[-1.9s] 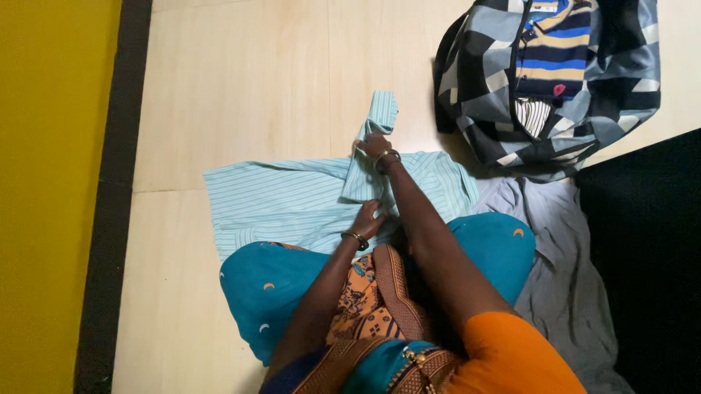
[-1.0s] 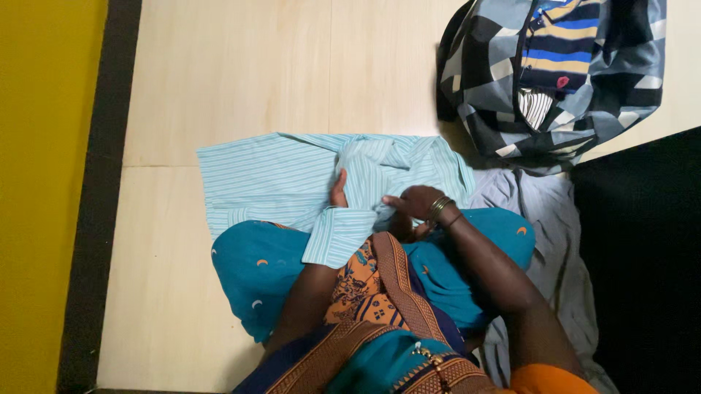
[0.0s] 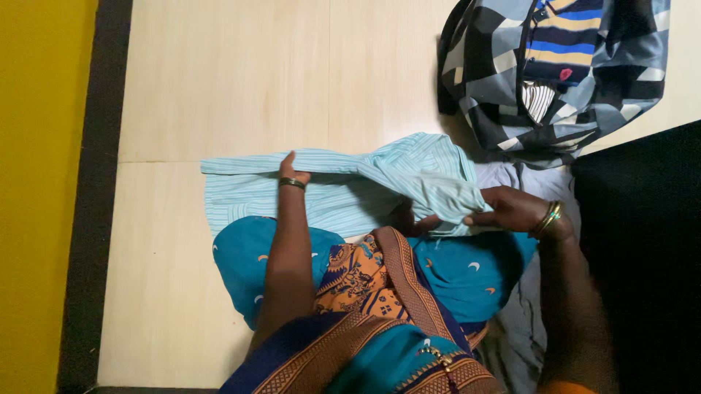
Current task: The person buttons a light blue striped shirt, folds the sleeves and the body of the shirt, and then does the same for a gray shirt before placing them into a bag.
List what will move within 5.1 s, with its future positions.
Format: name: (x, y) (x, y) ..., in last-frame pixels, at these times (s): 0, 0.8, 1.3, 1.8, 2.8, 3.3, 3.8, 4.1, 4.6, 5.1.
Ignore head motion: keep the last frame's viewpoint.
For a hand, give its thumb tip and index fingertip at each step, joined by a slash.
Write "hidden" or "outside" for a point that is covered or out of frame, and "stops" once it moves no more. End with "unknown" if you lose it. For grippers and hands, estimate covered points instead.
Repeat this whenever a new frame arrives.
light blue striped shirt: (350, 181) (355, 185) (360, 188) (362, 187) (334, 174) (326, 176) (320, 178) (319, 178) (312, 174) (316, 172)
left hand: (293, 142)/(298, 139) (204, 204)/(206, 203) (254, 181)/(252, 174) (355, 206)/(345, 175) (372, 230)/(361, 206) (290, 219)/(293, 190) (269, 245)/(278, 202) (249, 253)/(258, 202) (150, 186)/(151, 171) (194, 226)/(194, 220)
right hand: (469, 223)/(469, 220) (502, 226)/(504, 209) (491, 232)/(488, 235) (439, 190)/(442, 189) (407, 159)/(397, 156) (373, 143)/(376, 160) (383, 143)/(385, 141) (388, 144)/(393, 136) (384, 146)/(386, 144) (382, 149)/(388, 148)

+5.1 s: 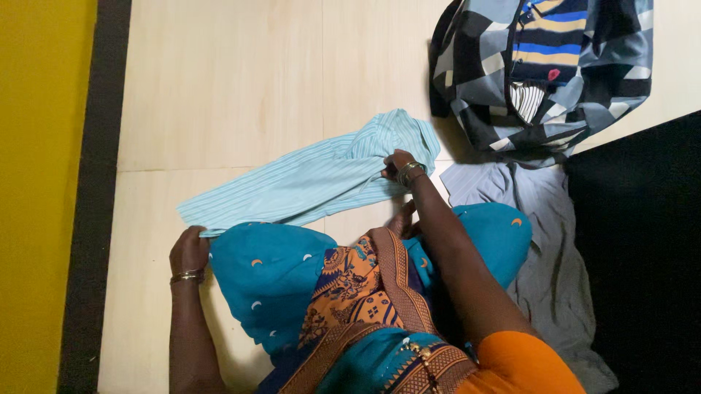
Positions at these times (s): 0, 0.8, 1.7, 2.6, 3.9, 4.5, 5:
light blue striped shirt: (320, 181) (326, 187) (313, 174) (329, 188) (321, 183) (338, 178) (325, 175)
left hand: (201, 235)/(202, 228) (254, 276)/(263, 267) (179, 176)/(174, 173) (270, 264)/(277, 263) (195, 224)/(194, 232) (238, 228)/(234, 225) (232, 182)/(221, 163)
right hand: (384, 158)/(389, 156) (392, 135)/(388, 140) (362, 179)/(355, 180) (399, 157)/(380, 150) (355, 162)/(351, 154) (391, 150)/(388, 142) (407, 130)/(405, 121)

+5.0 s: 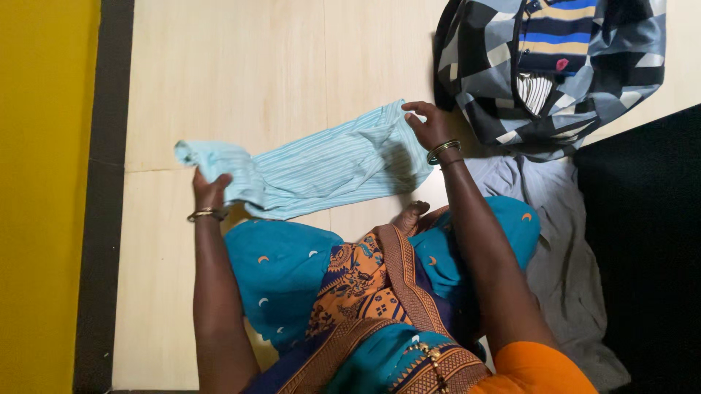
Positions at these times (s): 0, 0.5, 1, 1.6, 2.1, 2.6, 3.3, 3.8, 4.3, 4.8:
light blue striped shirt: (323, 166) (352, 158) (353, 157) (369, 153) (376, 149) (386, 145) (381, 120) (381, 162) (383, 171) (382, 164)
left hand: (230, 175)/(217, 156) (294, 157)/(281, 158) (303, 170)/(295, 178) (344, 144)/(336, 139) (338, 156)/(344, 169) (365, 155)/(364, 171) (371, 126)/(361, 120) (369, 199)/(384, 185) (346, 159)/(350, 165) (343, 157)/(355, 162)
right hand: (406, 117)/(404, 108) (416, 122)/(417, 115) (423, 118)/(422, 112) (383, 132)/(366, 141) (389, 134)/(395, 139) (423, 133)/(432, 123) (395, 134)/(395, 130) (452, 117)/(454, 112) (419, 147)/(440, 157) (409, 148)/(419, 156)

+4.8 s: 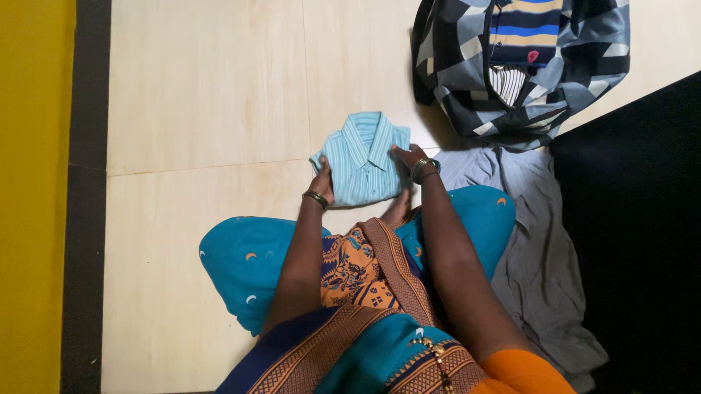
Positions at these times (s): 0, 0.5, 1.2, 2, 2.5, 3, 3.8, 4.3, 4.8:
light blue striped shirt: (364, 162) (355, 158) (349, 162) (355, 173) (366, 163) (366, 166) (361, 177) (364, 168) (362, 168)
left hand: (324, 157)/(336, 162) (326, 182)/(325, 168) (304, 172)/(291, 169) (349, 184)/(344, 187) (359, 178)/(340, 158) (365, 194)/(334, 166) (371, 208)/(345, 179) (373, 199)/(341, 166) (366, 197)/(339, 166)
right hand: (389, 145)/(399, 152) (387, 140)/(387, 135) (390, 147)/(399, 136) (365, 153)/(367, 165) (385, 127)/(404, 104) (354, 173)/(381, 141) (360, 204)/(374, 173) (359, 195)/(376, 155) (357, 194)/(374, 154)

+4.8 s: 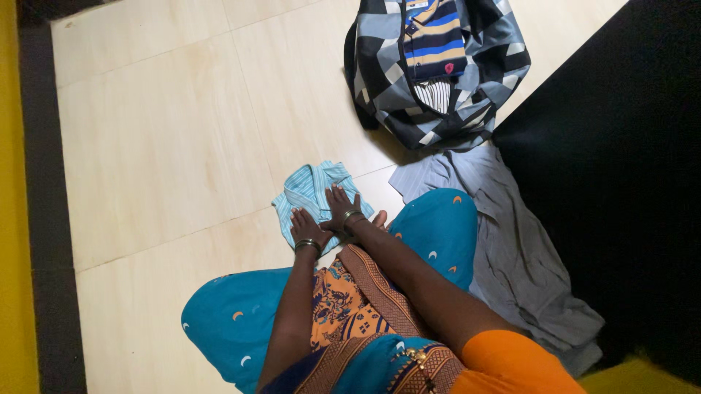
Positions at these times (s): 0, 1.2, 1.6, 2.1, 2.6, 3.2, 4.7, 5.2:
light blue striped shirt: (320, 205) (303, 218) (305, 207) (393, 112) (435, 52) (434, 73) stops
gray shirt: (506, 239) (506, 239) (506, 239) (506, 239) (506, 239) (506, 239) (313, 206) (290, 216)
left hand: (332, 231)/(299, 208) (272, 215)/(276, 233) (279, 208)/(272, 199) (341, 139)/(373, 117) (274, 197)/(298, 180) (255, 237)/(271, 232) (278, 226)/(274, 208) (215, 227)/(202, 199)
right hand: (321, 230)/(328, 188) (326, 182)/(344, 185) (316, 199)/(325, 182) (389, 138)/(398, 115) (416, 65)/(457, 25) (443, 106)/(442, 106) (321, 188)/(311, 175) (352, 209)/(344, 189)

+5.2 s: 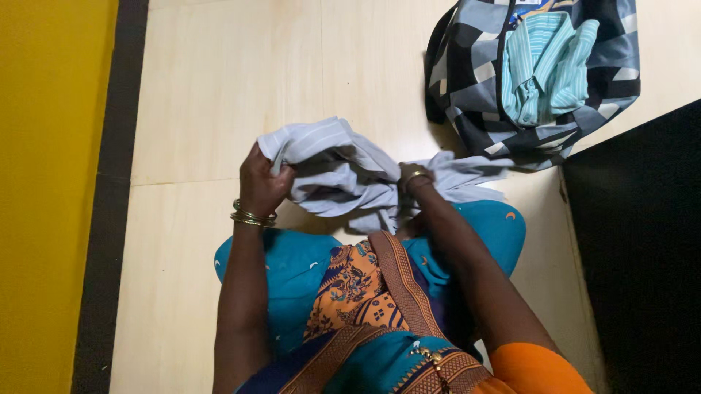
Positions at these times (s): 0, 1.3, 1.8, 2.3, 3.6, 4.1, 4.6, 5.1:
gray shirt: (356, 175) (356, 167) (352, 159) hidden (329, 185) (336, 180) stops
left hand: (287, 164)/(284, 134) (307, 150)/(306, 139) (263, 134)/(259, 128) (166, 115)/(159, 114) (355, 180)/(353, 174) (358, 181)/(355, 173) (359, 187)/(362, 167) (356, 178)/(351, 183)
right hand: (402, 191)/(399, 169) (422, 137)/(413, 113) (441, 125)/(437, 112) (427, 163)/(422, 160) (365, 177)/(364, 173) (364, 176)/(364, 173) (371, 171)/(368, 166) (366, 170)/(362, 166)

